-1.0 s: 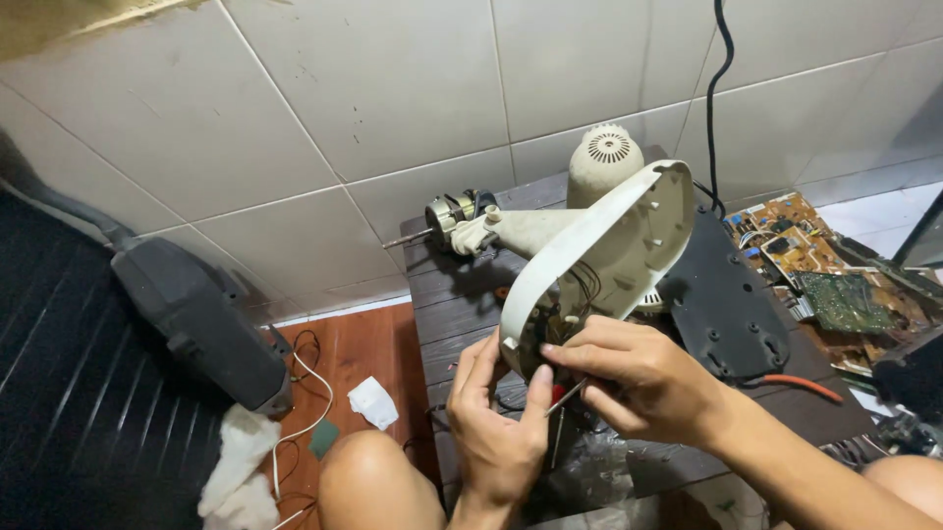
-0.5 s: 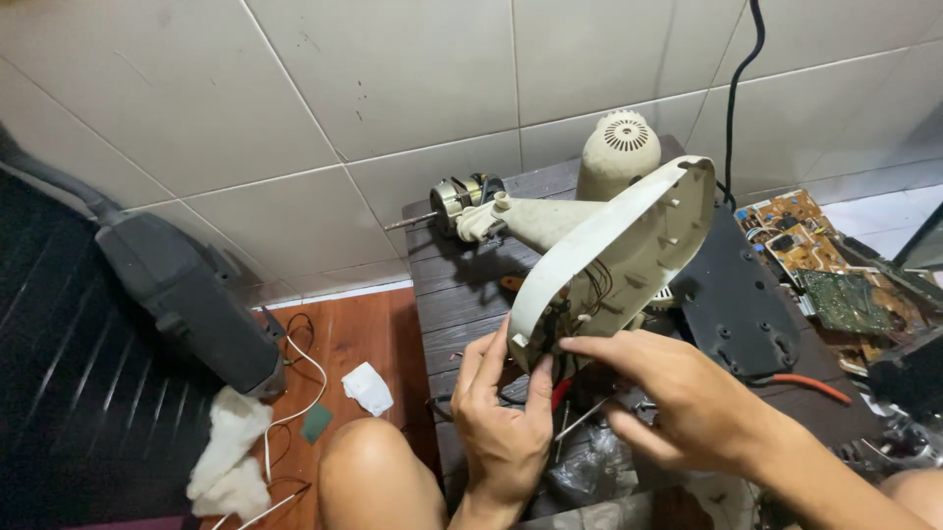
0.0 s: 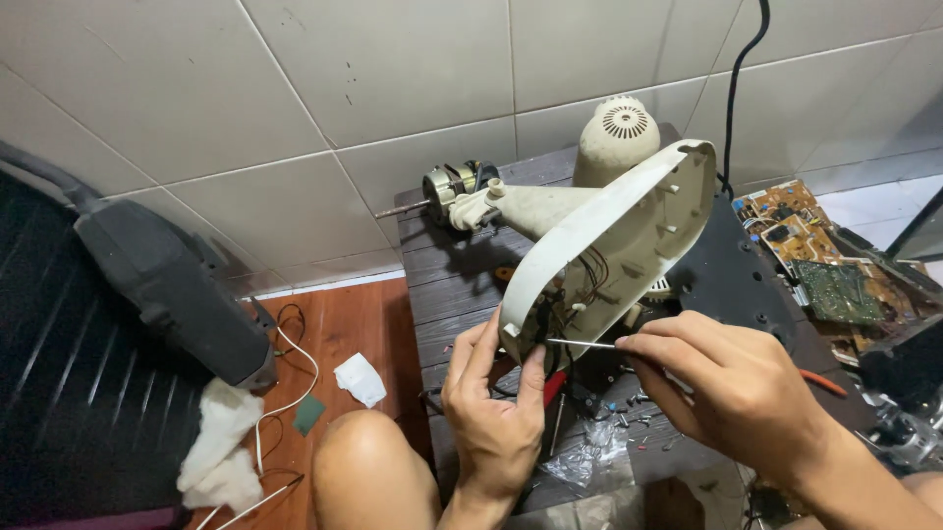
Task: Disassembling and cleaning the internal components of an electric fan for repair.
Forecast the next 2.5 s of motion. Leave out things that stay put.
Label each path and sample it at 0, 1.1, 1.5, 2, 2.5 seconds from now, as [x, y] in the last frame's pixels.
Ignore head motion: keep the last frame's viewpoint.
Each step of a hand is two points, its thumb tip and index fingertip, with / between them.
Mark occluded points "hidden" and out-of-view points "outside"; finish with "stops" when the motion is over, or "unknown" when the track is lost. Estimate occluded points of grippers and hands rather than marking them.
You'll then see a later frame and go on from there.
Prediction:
cream electric fan body with base and motor: [597, 243] [586, 256] stops
screwdriver: [607, 346] [593, 363] [589, 366] [569, 366] [579, 358]
left hand: [539, 353]/[510, 306] [553, 375]/[516, 316] stops
right hand: [644, 366]/[632, 342] [635, 390]/[607, 365] [635, 413]/[579, 356] [629, 410]/[575, 365] [649, 399]/[591, 341]

